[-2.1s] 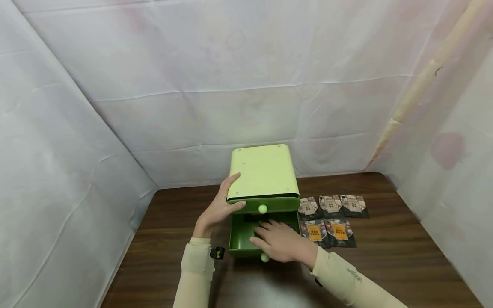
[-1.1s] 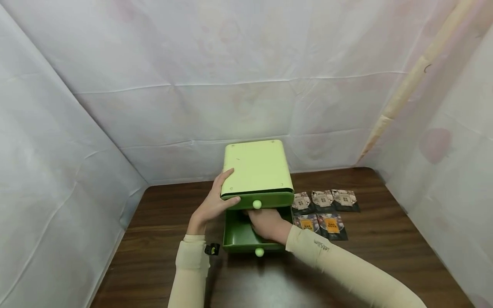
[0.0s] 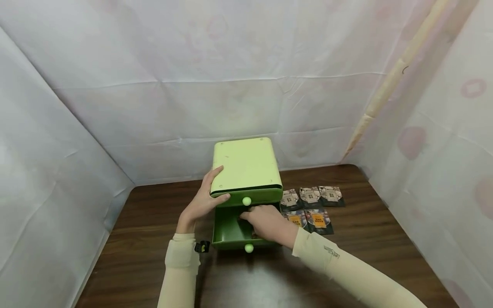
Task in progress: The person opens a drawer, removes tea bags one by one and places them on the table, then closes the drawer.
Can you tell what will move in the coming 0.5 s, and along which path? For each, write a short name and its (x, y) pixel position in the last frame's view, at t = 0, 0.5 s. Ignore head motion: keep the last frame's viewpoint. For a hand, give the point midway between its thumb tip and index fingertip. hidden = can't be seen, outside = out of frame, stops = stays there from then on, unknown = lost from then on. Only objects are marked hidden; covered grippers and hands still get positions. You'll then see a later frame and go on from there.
right hand: (244, 226) (255, 228)

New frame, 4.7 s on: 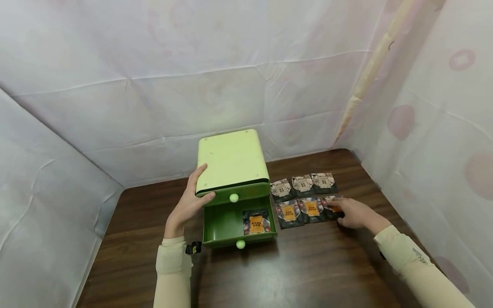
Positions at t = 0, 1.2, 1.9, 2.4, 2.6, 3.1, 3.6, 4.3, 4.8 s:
right hand: (333, 212) (312, 211) (256, 229) (250, 226) (249, 227) (250, 226) (255, 232) (252, 223) (246, 222)

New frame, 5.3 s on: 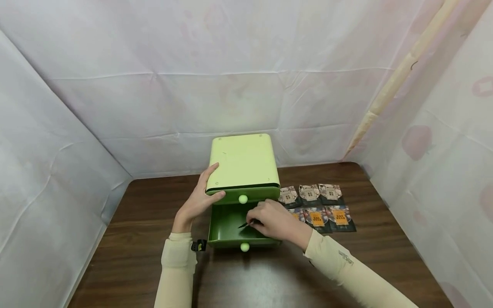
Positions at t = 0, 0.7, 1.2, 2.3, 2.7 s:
orange-label tea bag: (249, 224) (251, 226) (249, 225) (272, 214) (293, 215)
right hand: (248, 228) (254, 227) (253, 224) (277, 215) (293, 213)

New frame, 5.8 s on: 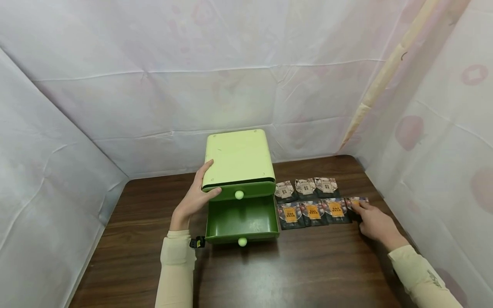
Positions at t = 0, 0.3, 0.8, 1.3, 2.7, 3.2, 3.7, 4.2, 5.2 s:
green drawer with round knob: (242, 223) (242, 223) (242, 223) (242, 223) (242, 223) (242, 223) (242, 223) (244, 221) (242, 210)
right hand: (360, 215) (359, 216) (360, 215) (352, 210) (259, 262) (251, 257) (247, 255) (249, 246) (245, 226)

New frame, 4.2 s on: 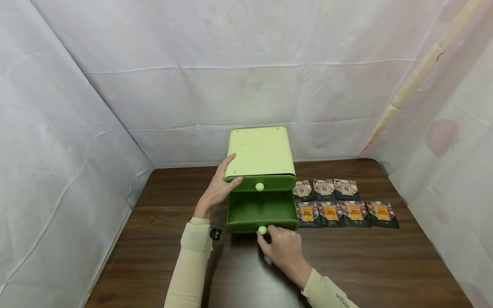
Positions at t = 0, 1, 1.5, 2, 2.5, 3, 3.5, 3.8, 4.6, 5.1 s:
green drawer with round knob: (262, 214) (260, 204) (262, 201) (261, 198) (260, 195) stops
green drawer with round knob: hidden hidden hidden hidden (255, 205) (255, 205) (257, 206) (258, 207) (259, 215) (259, 220)
right hand: (265, 239) (262, 220) (262, 213) (260, 208) (259, 206) (260, 216) (259, 214) (259, 221) (258, 235) (257, 244)

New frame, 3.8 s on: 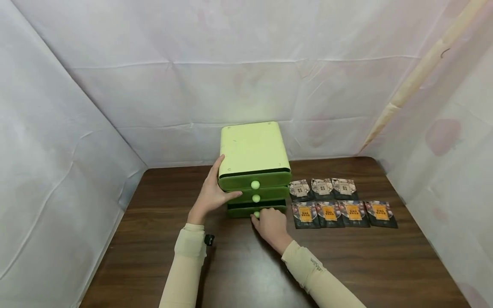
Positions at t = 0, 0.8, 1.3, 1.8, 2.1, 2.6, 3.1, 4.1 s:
green drawer with round knob: (256, 209) (256, 217) (256, 222) stops
right hand: (256, 223) (255, 238) (254, 247) (255, 255) (255, 258) (258, 241) (255, 221) (264, 216)

